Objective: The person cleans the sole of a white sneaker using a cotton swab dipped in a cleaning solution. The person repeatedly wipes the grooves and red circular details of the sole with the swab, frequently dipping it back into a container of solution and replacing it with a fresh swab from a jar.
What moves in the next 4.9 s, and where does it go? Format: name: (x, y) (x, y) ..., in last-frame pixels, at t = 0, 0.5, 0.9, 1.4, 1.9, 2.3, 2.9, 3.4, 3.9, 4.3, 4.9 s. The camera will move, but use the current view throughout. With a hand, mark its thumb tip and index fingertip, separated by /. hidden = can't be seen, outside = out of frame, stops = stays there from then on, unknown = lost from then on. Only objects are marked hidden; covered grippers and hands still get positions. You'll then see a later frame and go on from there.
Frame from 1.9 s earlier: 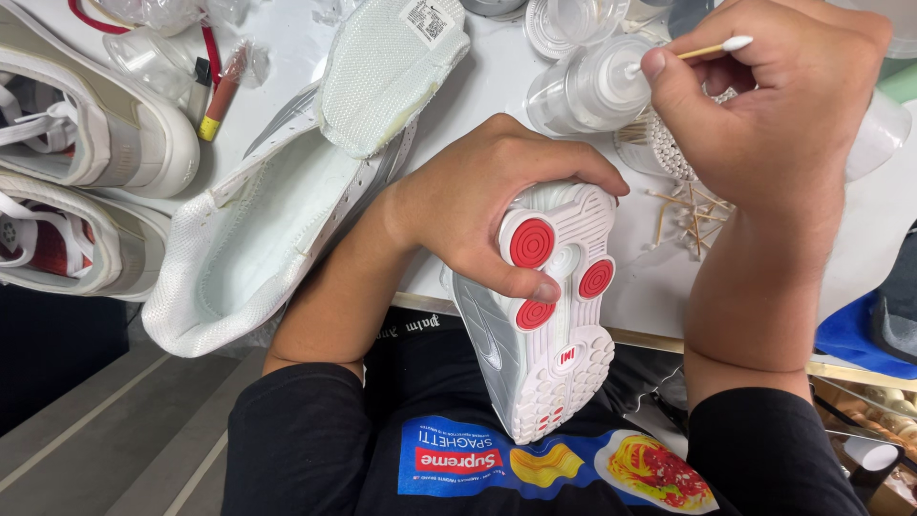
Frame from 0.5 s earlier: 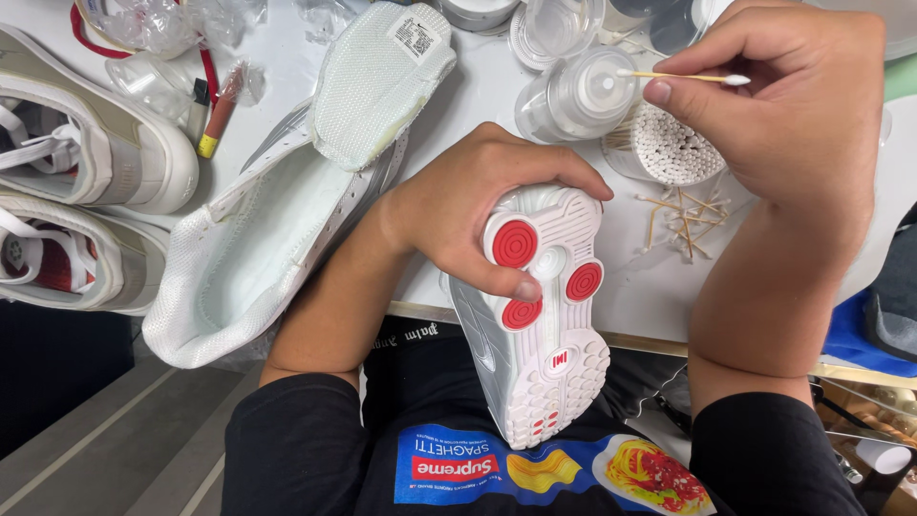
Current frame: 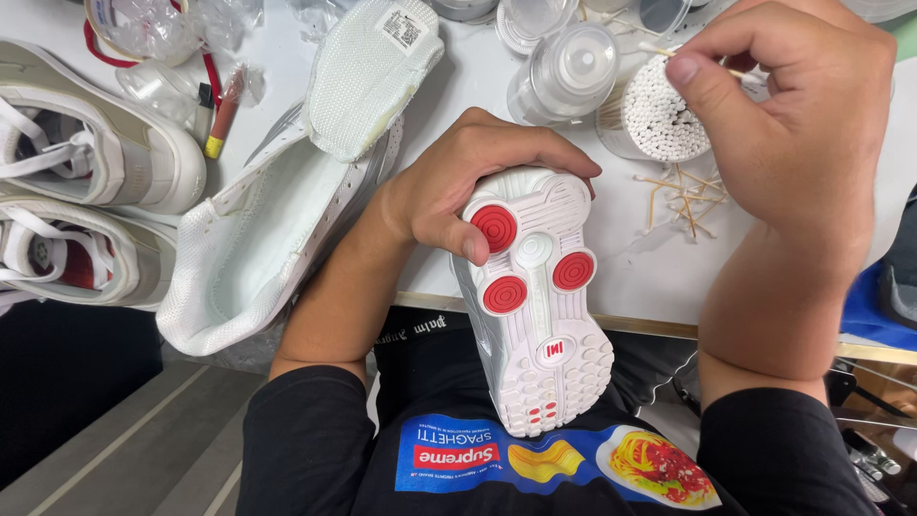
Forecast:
white sneaker with red sole circles: (539, 301) (555, 305) (559, 301) (555, 297) (557, 305) (563, 305) (599, 305) (600, 304) (592, 300) (592, 298) (594, 291)
wooden cotton swab: (699, 62) (647, 256) (624, 282) (602, 290) (609, 291) (626, 275) (660, 286) (669, 302) (667, 307) (694, 276) (674, 297)
left hand: (479, 269)/(577, 176) (490, 287)/(598, 190) (493, 303)/(594, 196) (500, 306)/(592, 195) (517, 316)/(588, 198) (527, 282)/(589, 187) (560, 290)/(616, 196) (556, 305)/(620, 202) (557, 304)/(617, 199) (559, 304)/(619, 201) (560, 295)/(617, 201)
right hand: (696, 70)/(699, 71) (632, 245)/(648, 239) (607, 257)/(622, 262) (592, 260)/(610, 272) (594, 262)/(613, 275) (604, 258)/(616, 269) (638, 272)/(654, 278) (647, 277)/(667, 278) (645, 287)/(658, 274) (648, 256)/(651, 249) (636, 267)/(646, 265)

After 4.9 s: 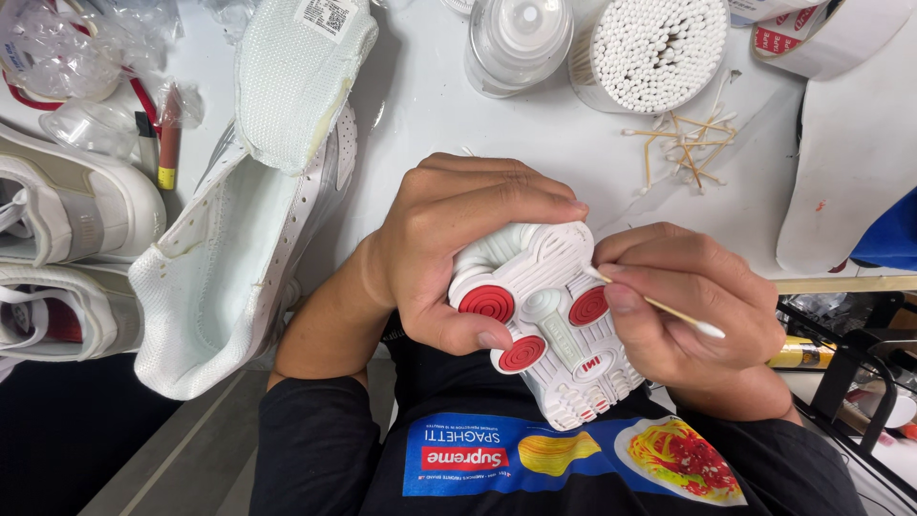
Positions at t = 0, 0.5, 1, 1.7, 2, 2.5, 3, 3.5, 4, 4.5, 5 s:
white sneaker with red sole circles: (549, 321) (552, 318) (554, 326) (557, 326) (559, 326) (558, 330) (558, 328) (576, 338) (535, 341) (517, 372) (514, 372)
wooden cotton swab: (653, 302) (656, 294) (646, 312) (648, 306) (655, 311) (637, 325) (647, 310) (677, 292) (677, 227) (610, 235) (631, 246)
left hand: (509, 333)/(568, 206) (508, 336)/(568, 204) (509, 333)/(567, 205) (512, 343)/(571, 210) (516, 340)/(574, 208) (513, 338)/(572, 209) (512, 332)/(568, 206) (510, 306)/(567, 194) (382, 197)/(492, 129) (456, 226)/(554, 182) (442, 233)/(551, 186)
right hand: (608, 270)/(619, 267) (607, 267)/(619, 263) (606, 282)/(614, 276) (600, 278)/(614, 275) (604, 277)/(617, 272) (601, 291)/(609, 288) (601, 274)/(609, 272) (632, 265)/(629, 261) (639, 225)/(641, 216) (568, 239)/(580, 228) (589, 250)/(597, 249)

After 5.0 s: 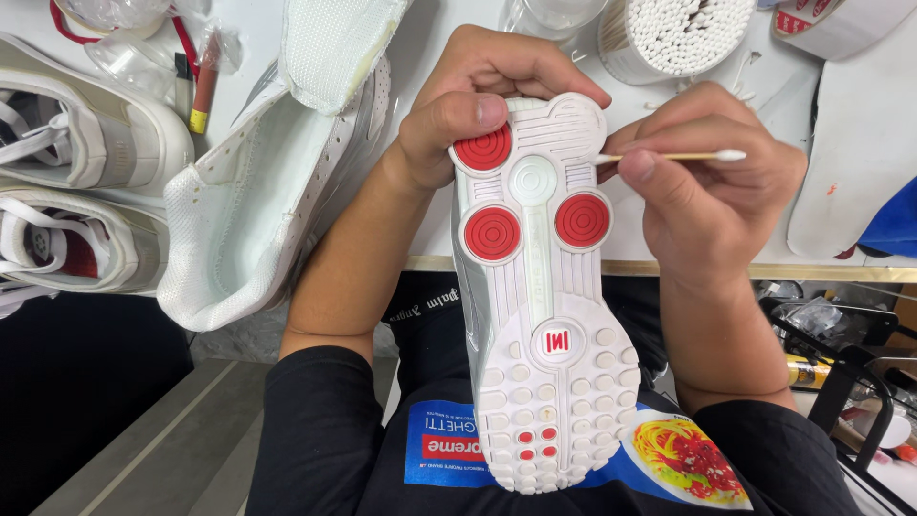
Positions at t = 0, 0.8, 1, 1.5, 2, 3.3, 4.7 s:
white sneaker with red sole circles: (542, 284) (553, 280) (552, 278) (548, 280) (564, 254) (578, 236) (593, 246)
wooden cotton swab: (668, 156) (669, 156) (668, 159) (662, 168) (679, 112) (678, 193) (682, 177)
left hand: (488, 118)/(590, 104) (490, 114)/(594, 99) (487, 115)/(593, 97) (484, 119)/(586, 101) (484, 103)/(586, 61) (533, 217)/(606, 156) (544, 221)/(620, 153)
right hand: (625, 163)/(634, 162) (633, 152)/(641, 152) (629, 155)/(637, 159) (626, 154)/(634, 157) (644, 101)/(634, 114) (650, 184)/(651, 185) (655, 179)/(656, 187)

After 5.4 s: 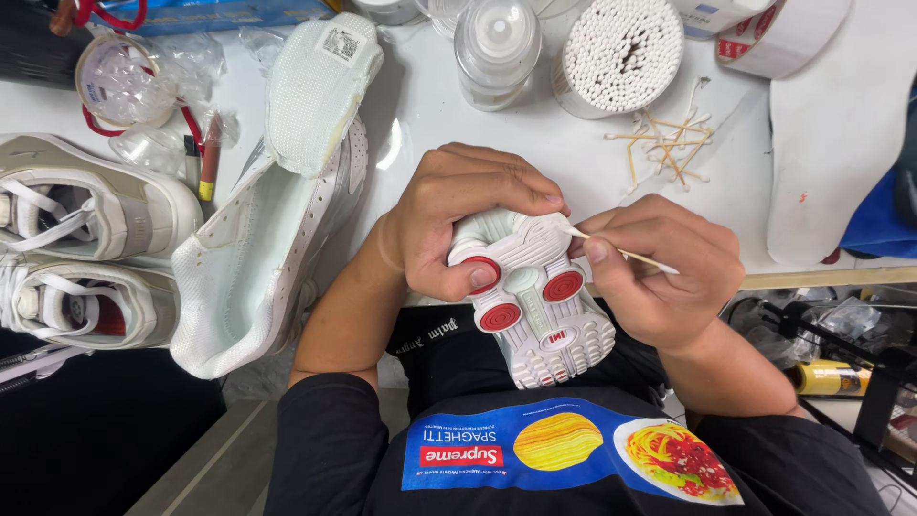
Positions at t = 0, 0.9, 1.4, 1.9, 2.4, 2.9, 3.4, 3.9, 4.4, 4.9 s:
white sneaker with red sole circles: (532, 297) (540, 314) (537, 313) (533, 313) (535, 308) (538, 312) (537, 318) (530, 310) (531, 313) (533, 318)
wooden cotton swab: (622, 251) (617, 249) (612, 239) (612, 244) (616, 238) (619, 237) (626, 250) (610, 243) (607, 235) (609, 273)
left hand: (486, 274)/(540, 208) (490, 274)/(546, 201) (490, 269)/(544, 198) (488, 268)/(544, 195) (496, 262)/(548, 194) (503, 266)/(554, 200) (496, 275)/(554, 202) (476, 281)/(541, 210) (478, 289)/(542, 218) (484, 296)/(547, 218)

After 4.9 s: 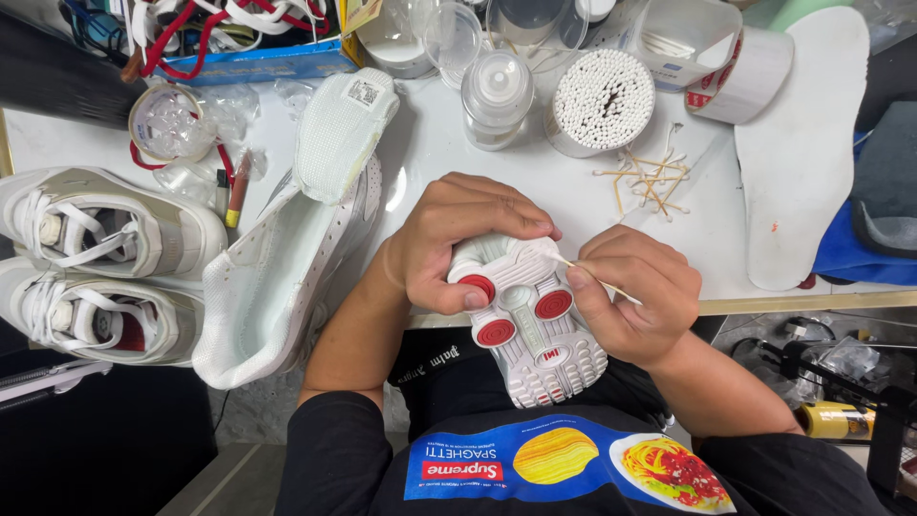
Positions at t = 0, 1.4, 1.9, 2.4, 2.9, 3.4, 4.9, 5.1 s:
white sneaker with red sole circles: (527, 318) (518, 317) (505, 311) (495, 305) (499, 308) (516, 303) stops
wooden cotton swab: (595, 278) (638, 141) (521, 59) (521, 53) (563, 62) (616, 233) (580, 260) (579, 257)
left hand: (482, 297)/(537, 230) (487, 288)/(528, 217) (493, 283)/(526, 214) (492, 276)/(525, 212) (498, 283)/(533, 210) (493, 304)/(543, 203) (486, 299)/(541, 203) (485, 298)/(540, 203)
right hand: (569, 255)/(578, 261) (609, 141)/(609, 143) (523, 65)/(523, 55) (531, 53)/(541, 50) (543, 72)/(547, 59) (601, 212)/(608, 214) (568, 255)/(579, 253) (564, 253)/(577, 254)

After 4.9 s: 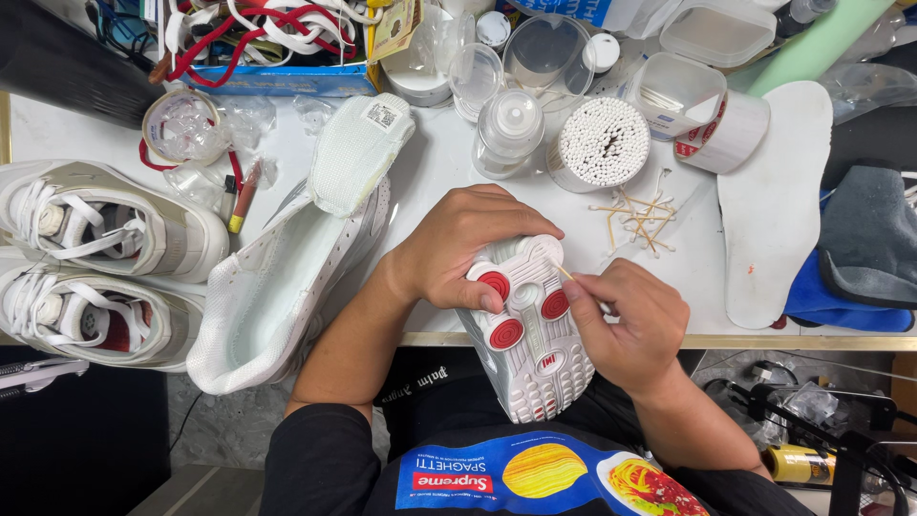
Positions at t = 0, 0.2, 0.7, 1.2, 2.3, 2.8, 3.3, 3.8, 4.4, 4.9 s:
wooden cotton swab: (580, 287) (580, 284) (580, 286) (573, 294) (566, 301) (559, 301) (575, 290) (567, 291) stops
right hand: (569, 282)/(580, 280) (566, 280)/(579, 281) (565, 279)/(575, 283) (561, 282)/(570, 282) (557, 288)/(568, 289) (553, 287)/(566, 294) (558, 281)/(567, 284) (553, 278)/(564, 279) stops

